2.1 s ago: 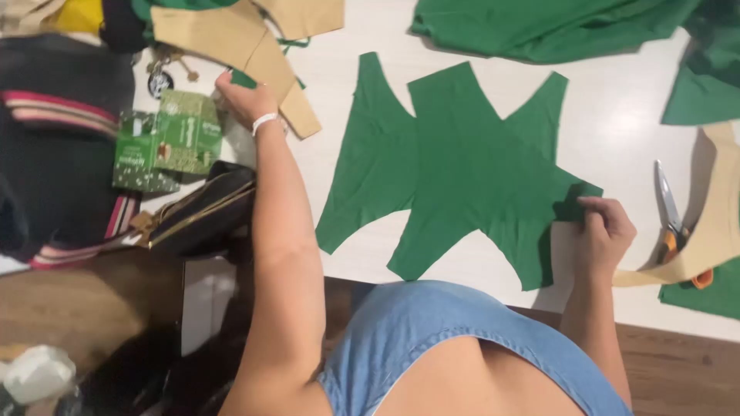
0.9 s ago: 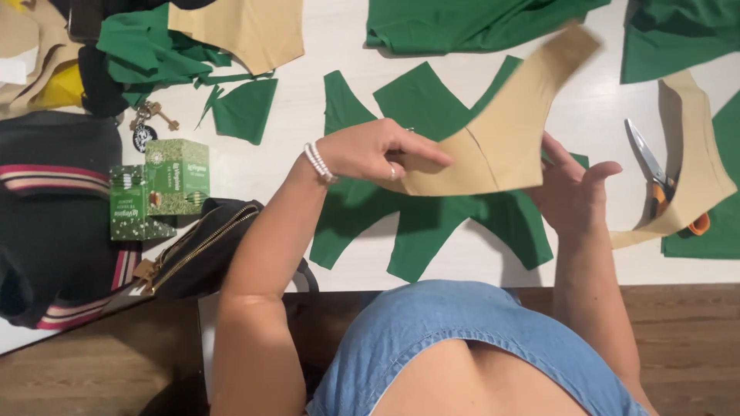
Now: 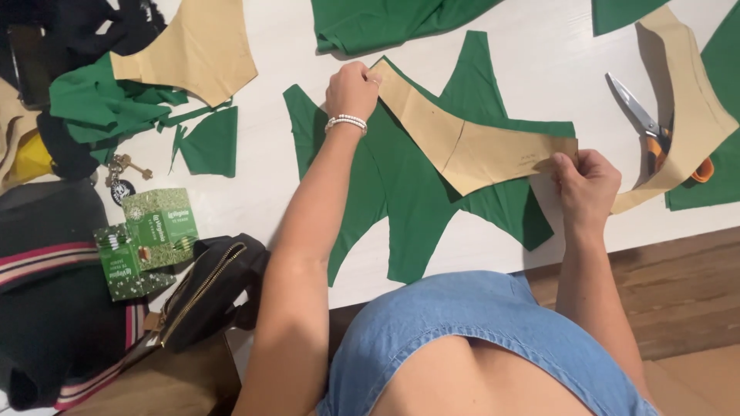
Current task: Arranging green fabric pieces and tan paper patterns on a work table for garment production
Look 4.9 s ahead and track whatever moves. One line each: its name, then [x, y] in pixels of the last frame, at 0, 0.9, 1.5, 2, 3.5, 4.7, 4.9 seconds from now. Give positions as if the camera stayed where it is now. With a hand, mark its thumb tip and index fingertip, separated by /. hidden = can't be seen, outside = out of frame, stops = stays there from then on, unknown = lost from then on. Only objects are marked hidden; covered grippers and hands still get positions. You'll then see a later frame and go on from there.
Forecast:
tan V-shaped paper pattern: [465, 153] [467, 145] [465, 147] [467, 149] [206, 99] [180, 113] [180, 113]
green cut underwear fabric piece: [422, 208] [419, 198] [420, 197] [420, 201] [425, 156] [423, 169] [431, 188]
left hand: [370, 80]/[367, 90] [373, 74]/[367, 82] [367, 75]/[365, 73] [367, 76]/[366, 75] [194, 98]/[193, 99] [379, 141]/[399, 85] [421, 174]/[418, 173]
right hand: [558, 156]/[565, 174] [562, 147]/[568, 161] [564, 148]/[570, 160] [564, 148]/[572, 161] [571, 146]/[573, 128] [497, 156]/[497, 147] [522, 148]/[526, 137]

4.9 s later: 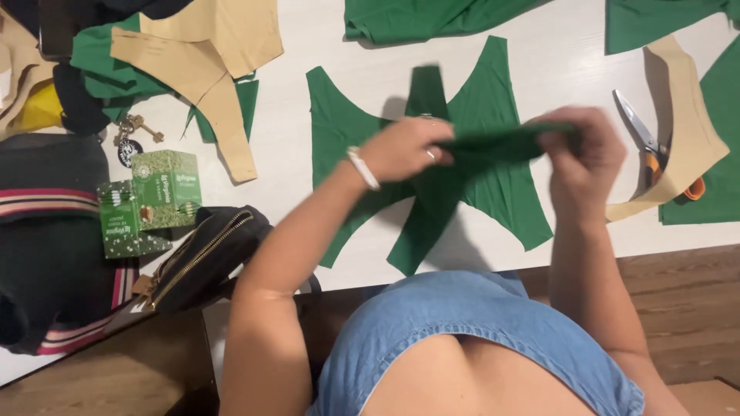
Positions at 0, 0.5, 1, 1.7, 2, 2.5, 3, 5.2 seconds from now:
green cut underwear fabric piece: [451, 168] [323, 154] [336, 171] stops
tan folded L-shaped paper pattern: [694, 144] [694, 144] [694, 144] [594, 142] [535, 153] stops
orange-handled scissors: [650, 150] [650, 150] [650, 150] [650, 150] [653, 147] [620, 137] [634, 138] [634, 138]
large rounded green fabric remnant: [715, 185] [715, 185] [715, 185] [715, 185] outside outside outside [735, 137]
left hand: [441, 156]/[438, 155] [320, 145]/[300, 113] [589, 177]/[612, 149] [551, 168]/[575, 140] outside [672, 182]/[693, 151] [710, 212]/[731, 206] [674, 163]/[669, 130]
right hand: [544, 135]/[550, 123] [659, 212]/[663, 203] outside outside outside outside outside unknown

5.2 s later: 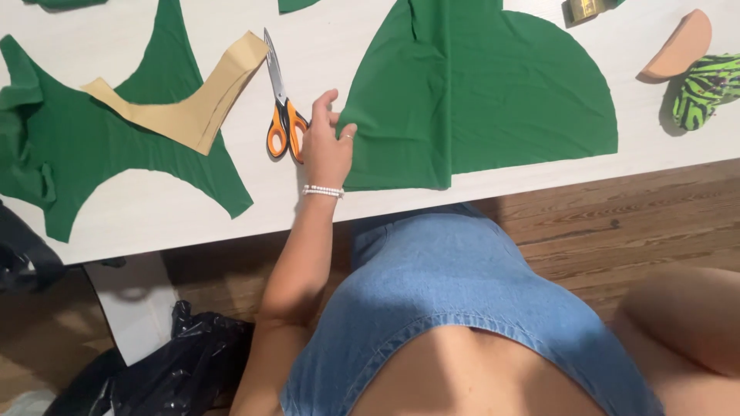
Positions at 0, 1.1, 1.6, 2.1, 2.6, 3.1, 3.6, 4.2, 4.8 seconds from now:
large rounded green fabric remnant: [462, 98] [450, 93] [456, 93] [425, 112] [424, 92] [418, 80] [467, 99] [458, 111] [456, 113]
left hand: [350, 131]/[334, 97] [317, 139]/[320, 122] [391, 179]/[396, 158] [384, 130]/[372, 159] [395, 132]/[385, 126] [318, 100]/[343, 62] [363, 186]/[378, 182] [341, 183]/[364, 168] [364, 136]/[358, 139]

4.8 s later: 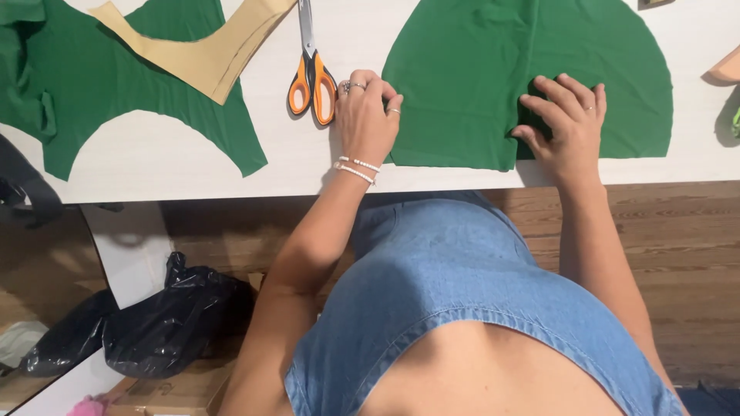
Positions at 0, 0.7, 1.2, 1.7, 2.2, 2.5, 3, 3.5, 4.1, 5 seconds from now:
tan folded L-shaped paper pattern: [214, 69] [214, 69] [197, 54] outside [558, 57] [627, 36] [494, 104] [488, 96] [487, 81] [492, 86]
large rounded green fabric remnant: [515, 81] [522, 80] [507, 67] [541, 51] stops
left hand: [396, 99]/[390, 101] [382, 94]/[377, 77] [255, 41]/outside [366, 49]/[367, 34] [458, 125]/[462, 143] [426, 90]/[450, 90] [426, 139]/[436, 110] [379, 157]/[382, 136] [372, 137]/[373, 121] [374, 133]/[370, 130]
right hand: [510, 130]/[523, 99] [503, 157]/[522, 97] [501, 156]/[522, 98] [561, 104]/[558, 84] [566, 64]/[558, 60] [599, 74]/[614, 65] [522, 113]/[499, 109] [517, 108]/[499, 102] [516, 85]/[502, 84] [505, 108]/[504, 98]

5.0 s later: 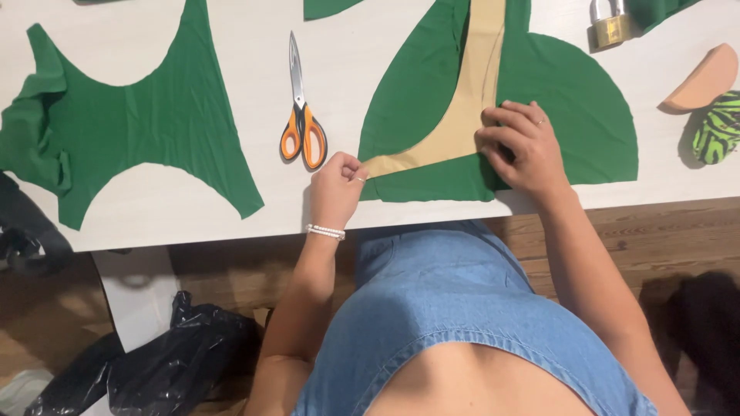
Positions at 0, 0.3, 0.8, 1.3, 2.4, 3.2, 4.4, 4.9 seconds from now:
tan folded L-shaped paper pattern: [468, 125] [462, 133] [455, 128] [460, 125] [502, 145] [468, 147] [474, 151] [473, 151]
left hand: [363, 173]/[359, 170] [364, 174]/[360, 172] [347, 166]/[347, 169] [359, 143]/[352, 125] [412, 123]/[403, 59] [446, 189]/[461, 150] [455, 188]/[468, 175] [445, 189]/[468, 177]
right hand: [482, 144]/[480, 135] [483, 132]/[480, 111] [464, 119]/[469, 85] [468, 151]/[485, 97] [511, 120]/[529, 104] [481, 131]/[488, 121] [488, 142]/[486, 111] [498, 109]/[484, 85]

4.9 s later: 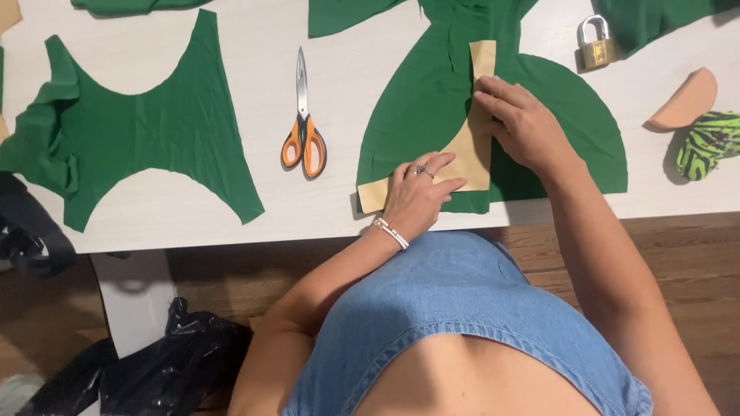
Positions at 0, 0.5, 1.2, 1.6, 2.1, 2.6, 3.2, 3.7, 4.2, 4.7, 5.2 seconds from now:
left hand: [441, 196]/[463, 185] [441, 193]/[464, 184] [428, 204]/[461, 186] [367, 209]/[388, 202] [359, 205]/[371, 196] [386, 209]/[368, 183] [370, 189]/[359, 198] [361, 194]/[355, 200] stops
right hand: [493, 121]/[478, 97] [490, 116]/[476, 96] [477, 174]/[480, 89] [477, 175]/[482, 88] [477, 180]/[479, 88] unknown

